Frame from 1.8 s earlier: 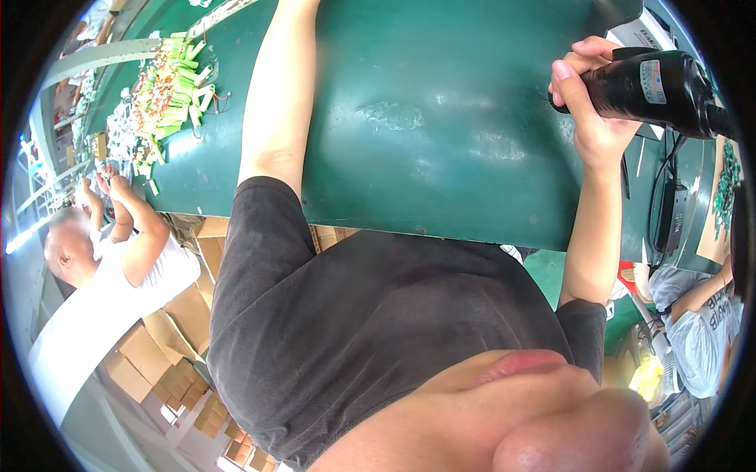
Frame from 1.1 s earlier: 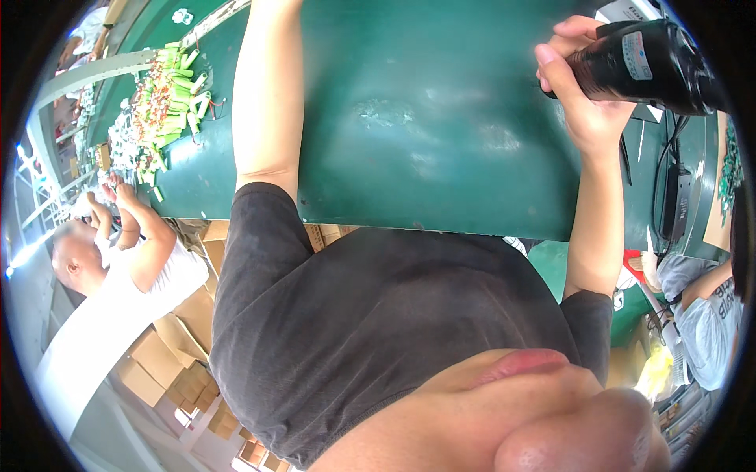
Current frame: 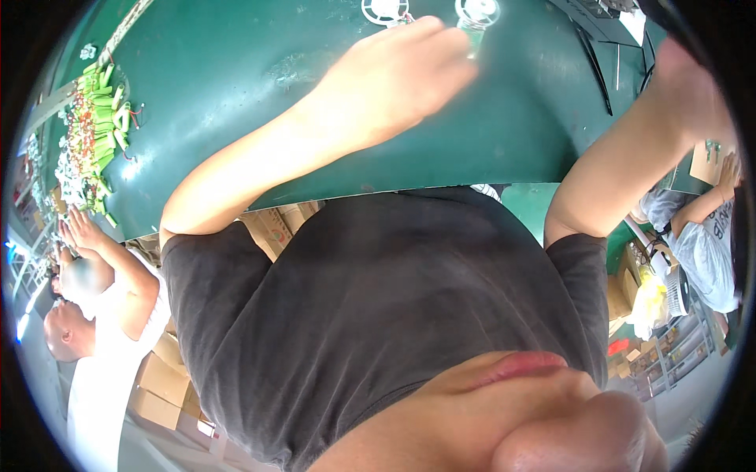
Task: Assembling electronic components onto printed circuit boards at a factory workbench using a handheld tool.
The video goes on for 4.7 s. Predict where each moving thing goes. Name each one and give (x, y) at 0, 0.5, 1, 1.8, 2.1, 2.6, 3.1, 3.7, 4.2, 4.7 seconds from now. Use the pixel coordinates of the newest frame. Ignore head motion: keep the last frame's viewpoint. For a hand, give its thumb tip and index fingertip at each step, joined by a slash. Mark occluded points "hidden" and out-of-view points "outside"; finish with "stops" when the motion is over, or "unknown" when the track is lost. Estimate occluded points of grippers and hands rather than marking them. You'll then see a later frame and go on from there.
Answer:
black electric screwdriver: hidden hidden outside outside outside outside outside outside (679, 51) (671, 42)
clear plastic housing with green circuit board: (390, 14) (390, 14) (390, 14) (390, 14) (390, 14) (390, 14) (390, 14) (390, 14) (390, 14) (469, 27)
left hand: (435, 75)/(460, 63) (460, 63)/(463, 30) (462, 61)/(458, 28) (470, 58)/(470, 17) outside unknown

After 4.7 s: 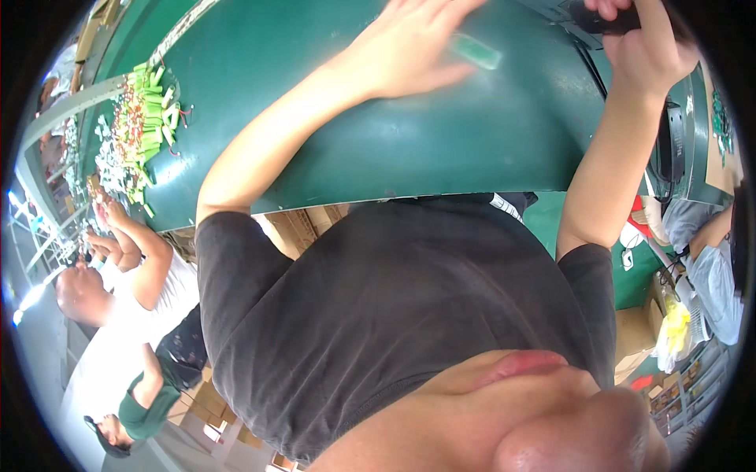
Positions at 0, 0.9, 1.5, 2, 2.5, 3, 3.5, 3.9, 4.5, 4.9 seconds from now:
black electric screwdriver: (632, 21) (579, 18) (564, 6) outside outside outside (607, 2) hidden (625, 11) (628, 17)
clear plastic housing with green circuit board: (470, 48) (476, 43) (477, 47) (479, 42) outside hidden hidden hidden hidden hidden
clear plastic housing with green circuit board: hidden hidden hidden hidden outside outside outside (482, 47) (478, 35) (467, 37)
left hand: (473, 66)/outside (465, 58)/(479, 41) (471, 76)/(471, 48) (475, 76)/(476, 45) outside outside outside (483, 80)/(480, 47) (483, 70)/(491, 43) (481, 74)/(478, 51)

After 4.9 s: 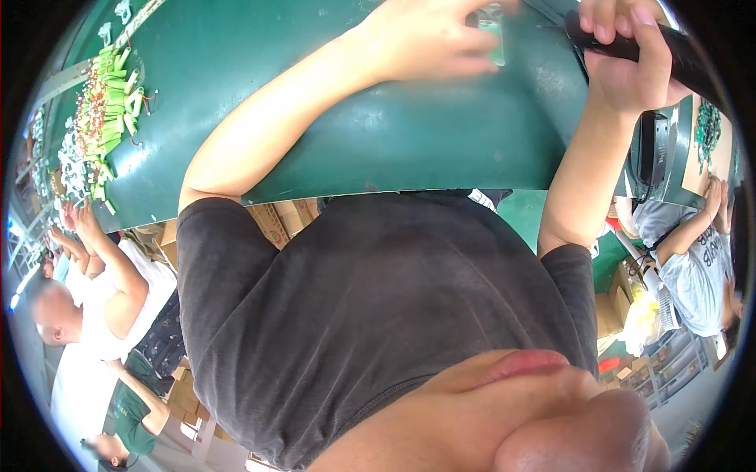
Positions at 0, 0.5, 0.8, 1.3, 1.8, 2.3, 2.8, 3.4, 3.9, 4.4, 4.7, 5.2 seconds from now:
black electric screwdriver: (656, 50) (625, 31) (611, 22) (591, 15) (633, 10) outside outside outside (665, 36) (626, 26) (591, 22) (577, 15)
clear plastic housing with green circuit board: (493, 33) (493, 28) (491, 29) (493, 31) (494, 13) outside hidden hidden hidden hidden hidden hidden
clear plastic housing with green circuit board: hidden hidden hidden hidden hidden hidden hidden outside (483, 12) (490, 25) (489, 31) (488, 33)
left hand: (480, 68)/(481, 44) (476, 62)/(477, 33) (474, 60)/(476, 32) (481, 61)/(480, 32) (471, 57)/(471, 26) outside unknown

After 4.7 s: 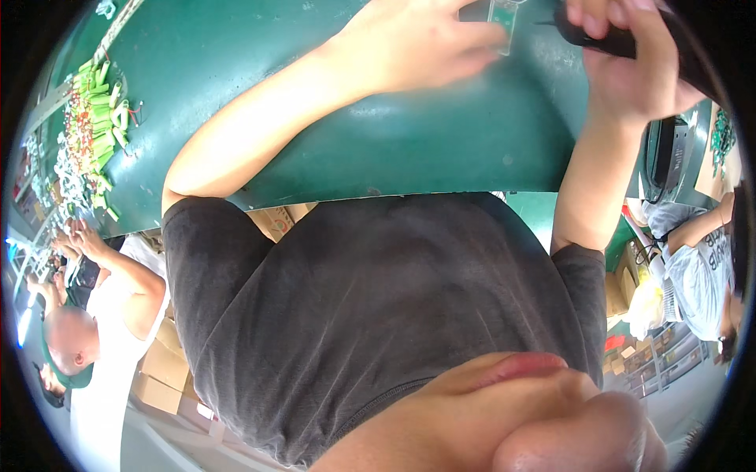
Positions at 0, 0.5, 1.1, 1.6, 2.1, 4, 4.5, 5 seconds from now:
black electric screwdriver: (638, 42) (621, 31) (623, 23) (625, 35) (610, 16) (619, 24) (690, 67) hidden
left hand: (489, 53)/(495, 35) (485, 54)/(494, 33) (485, 52)/(498, 32) (485, 53)/(494, 29) (482, 56)/(497, 32) (486, 55)/(500, 27) (487, 54)/(524, 13) (484, 53)/(520, 14)

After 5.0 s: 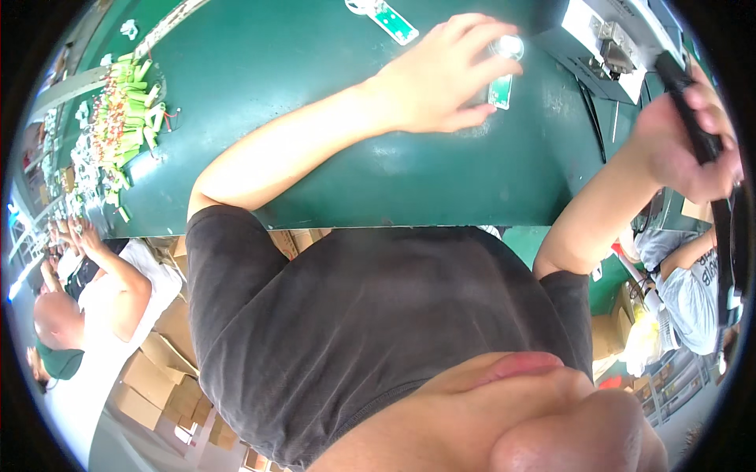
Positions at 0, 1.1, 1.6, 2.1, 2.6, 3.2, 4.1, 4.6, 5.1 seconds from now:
black electric screwdriver: (695, 118) (580, 16) (604, 50) (627, 93) (578, 89) (580, 75) (650, 81) (680, 89) (632, 80)
clear plastic housing with green circuit board: hidden hidden (487, 43) (497, 79) (504, 95) (500, 94) (503, 87) (502, 85) (502, 74)
left hand: (487, 103)/(517, 70) outside (482, 92)/(489, 90) (486, 109)/(490, 79) (488, 117)/(488, 91) (488, 119)/(488, 91) (489, 119)/(496, 91) (487, 117)/(489, 91) (489, 108)/(498, 74)
right hand: (721, 139)/(711, 115) (510, 16)/(535, 2) unknown

